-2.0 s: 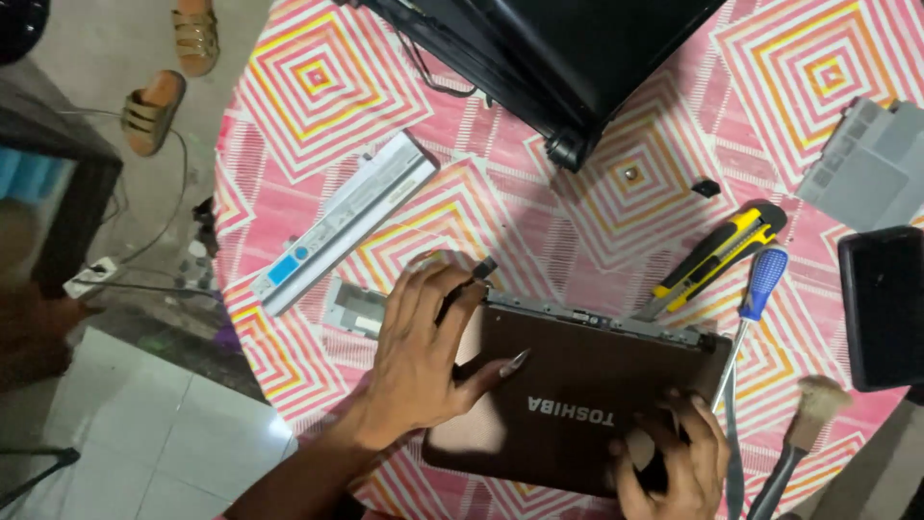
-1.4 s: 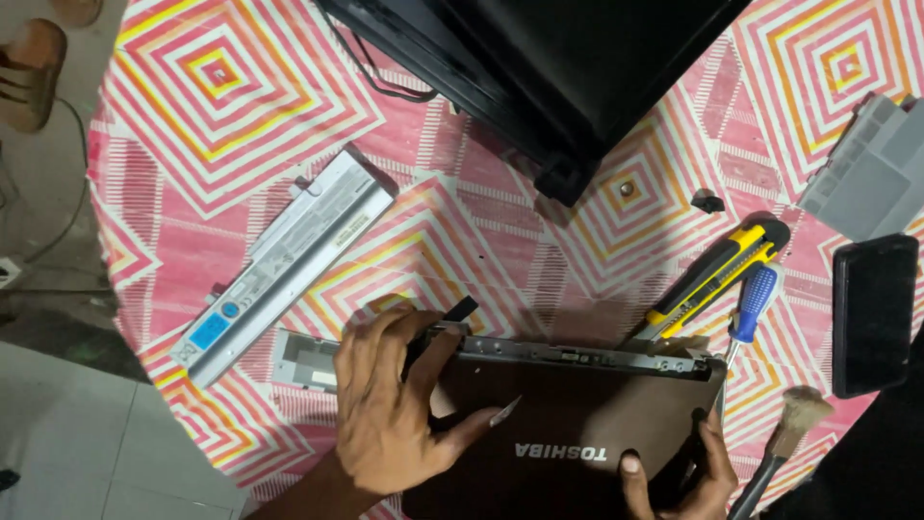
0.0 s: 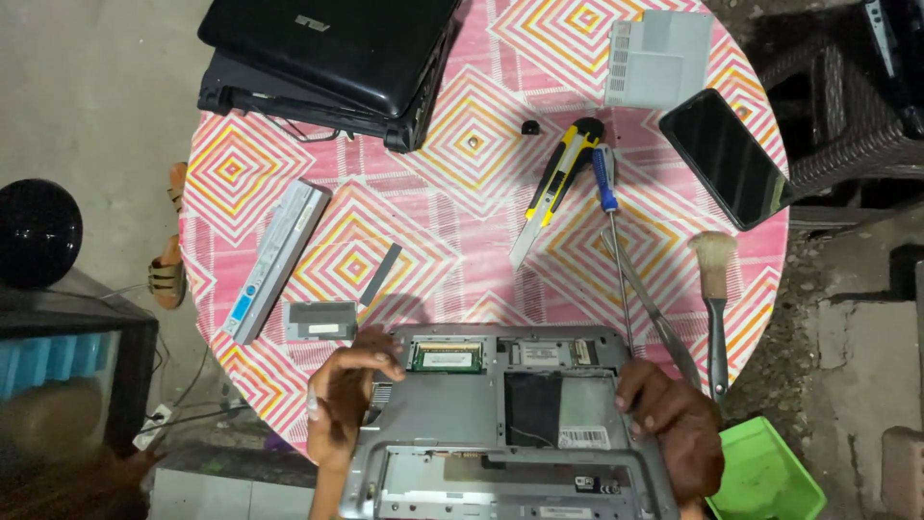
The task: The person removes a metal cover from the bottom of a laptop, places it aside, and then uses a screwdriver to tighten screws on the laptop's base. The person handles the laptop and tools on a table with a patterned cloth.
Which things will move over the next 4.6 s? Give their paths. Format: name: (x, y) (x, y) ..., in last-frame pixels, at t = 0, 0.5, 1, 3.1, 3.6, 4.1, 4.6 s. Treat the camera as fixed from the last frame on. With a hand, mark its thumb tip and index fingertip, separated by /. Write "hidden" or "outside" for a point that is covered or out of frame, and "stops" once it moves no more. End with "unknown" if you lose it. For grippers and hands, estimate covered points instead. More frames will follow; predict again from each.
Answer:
Toshiba laptop with brown lid and silver base: (502, 430) (487, 382) (481, 334) (500, 343) stops
large vented metal cover: (658, 61) (658, 61) (658, 61) (657, 85) (706, 417) (566, 321) (643, 372)
left hand: (312, 401)/(388, 368) (364, 351)/(418, 321) (349, 290)/(365, 275) (338, 335)/(322, 318) (460, 223)/(458, 218) (480, 245)/(463, 234) (469, 242)/(457, 234)
right hand: (712, 447)/(653, 435) (608, 359)/(582, 347) (578, 314)/(566, 315) (700, 58)/(688, 40) (751, 406)/(795, 388) (586, 324)/(606, 277) (667, 382)/(711, 342)

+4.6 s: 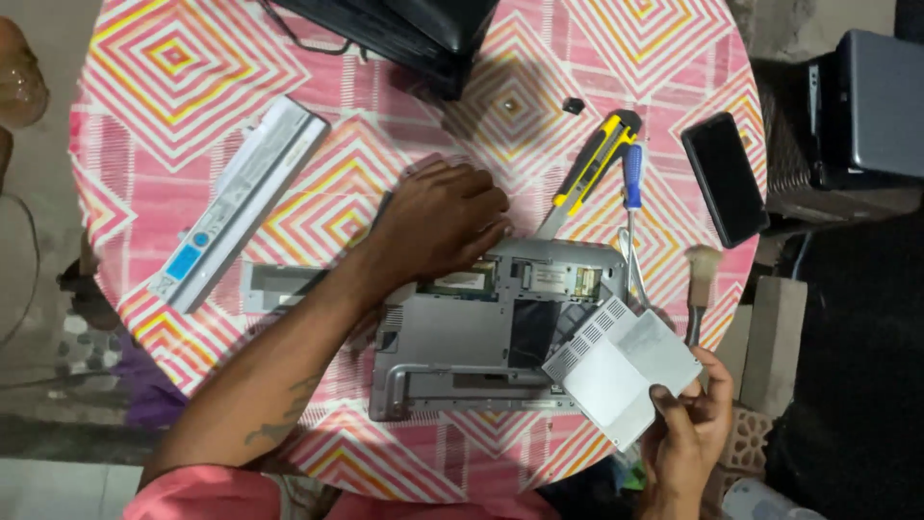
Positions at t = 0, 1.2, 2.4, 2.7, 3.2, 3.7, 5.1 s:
large vented metal cover: (624, 371) (502, 345) (557, 371) (567, 344) (581, 356) (579, 346) (671, 322)
left hand: (504, 227)/(488, 216) (501, 224)/(485, 214) (527, 304)/(507, 290) (535, 315)/(548, 278) (557, 337)/(567, 291) (557, 333)/(565, 291) (508, 247)/(521, 218)
right hand: (657, 385)/(695, 351) (456, 476)/(462, 446) (491, 452)/(491, 443) (490, 422)/(492, 405) (507, 425)/(492, 410) (501, 419)/(498, 396) (677, 361)/(693, 331)

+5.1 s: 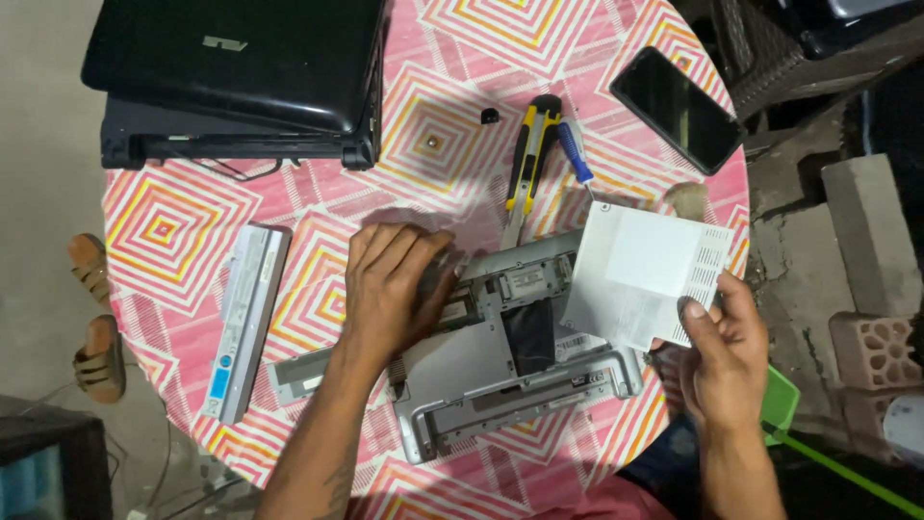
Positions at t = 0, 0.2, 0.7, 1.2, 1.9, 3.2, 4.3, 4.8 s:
large vented metal cover: (645, 277) (597, 306) (557, 315) (554, 316) (597, 290) (563, 317) (649, 277) (557, 302)
left hand: (457, 268)/(452, 240) (447, 259)/(452, 235) (447, 258)/(449, 236) (453, 264)/(450, 241) (429, 246)/(427, 228) (414, 252)/(412, 246) (430, 252)/(419, 245) (430, 254)/(426, 244)
right hand: (682, 311)/(694, 272) (646, 323)/(647, 283) (598, 324)/(600, 279) (594, 324)/(590, 274) (636, 262)/(643, 239) (620, 325)/(628, 306) (720, 240)/(731, 227) (577, 255)/(561, 243)

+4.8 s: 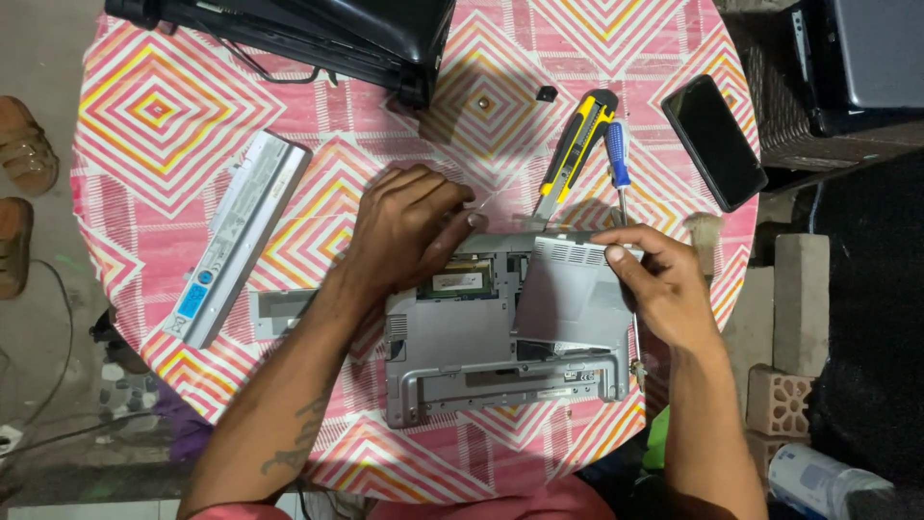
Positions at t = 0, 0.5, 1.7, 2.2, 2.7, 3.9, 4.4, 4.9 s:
large vented metal cover: (577, 293) (571, 308) (566, 308) (553, 289) (557, 289) (582, 344) (566, 328) (563, 323)
left hand: (478, 213)/(472, 202) (480, 214)/(474, 201) (485, 214)/(475, 201) (546, 310)/(540, 248) (538, 306)/(528, 256) (555, 288)/(568, 273) (511, 253)/(503, 231) (507, 259)/(500, 236)
right hand: (610, 252)/(598, 237) (594, 267)/(578, 255) (587, 262)/(580, 253) (564, 266)/(573, 247) (554, 271)/(567, 244) (610, 392)/(600, 361) (591, 375)/(588, 340) (593, 373)/(578, 339)

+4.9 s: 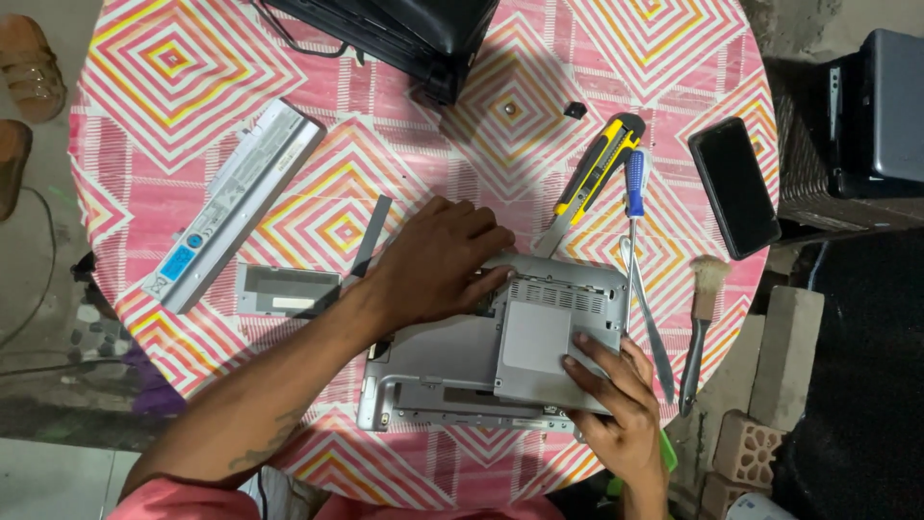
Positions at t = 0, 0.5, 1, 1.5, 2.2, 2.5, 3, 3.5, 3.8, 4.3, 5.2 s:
left hand: (508, 270)/(505, 246) (509, 274)/(503, 252) (513, 276)/(504, 254) (512, 276)/(503, 254) (521, 329)/(526, 265) (525, 336)/(534, 269) (504, 358)/(541, 271) (514, 353)/(536, 268) (524, 355)/(548, 272) (530, 445)/(542, 367) (533, 452)/(519, 394)
right hand: (574, 399)/(566, 363) (553, 394)/(570, 352) (551, 394)/(571, 357) (565, 399)/(579, 361) (565, 381)/(567, 351) (563, 372)/(567, 345) (548, 376)/(566, 342) (537, 377)/(559, 323) (610, 372)/(597, 336) (615, 425)/(616, 401) (597, 429)/(610, 402)

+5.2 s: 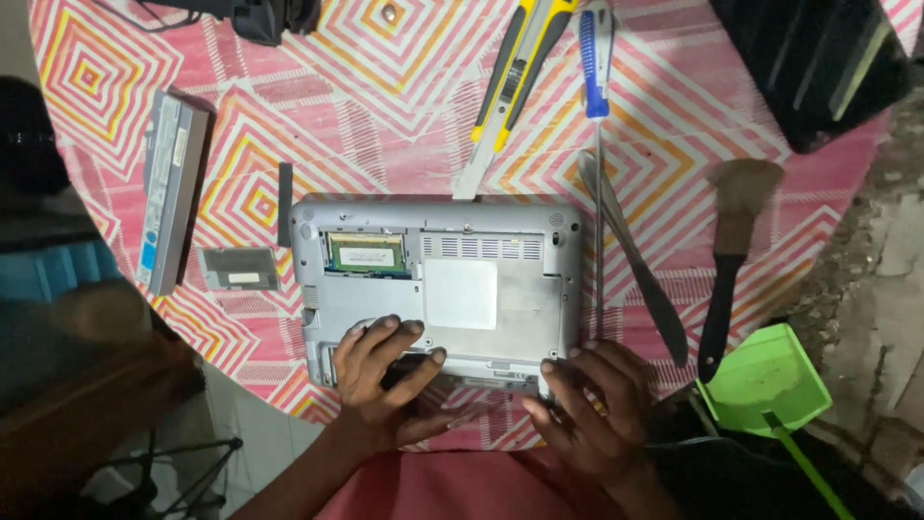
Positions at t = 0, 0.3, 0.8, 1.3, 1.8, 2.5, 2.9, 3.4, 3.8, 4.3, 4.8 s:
left hand: (459, 417)/(440, 358) (454, 419)/(441, 349) (447, 428)/(428, 354) (419, 444)/(409, 366) (414, 448)/(404, 368) (416, 457)/(409, 377) (416, 453)/(403, 375) (404, 425)/(396, 353) (411, 397)/(402, 346) (402, 401)/(394, 361) (433, 408)/(416, 356)
right hand: (525, 400)/(546, 369) (525, 388)/(544, 360) (535, 390)/(554, 365) (542, 399)/(555, 361) (557, 415)/(553, 366) (557, 365)/(564, 338) (555, 362)/(557, 346) (550, 366)/(550, 325) (534, 364)/(545, 331) (543, 343)/(548, 321) (548, 352)/(548, 334)

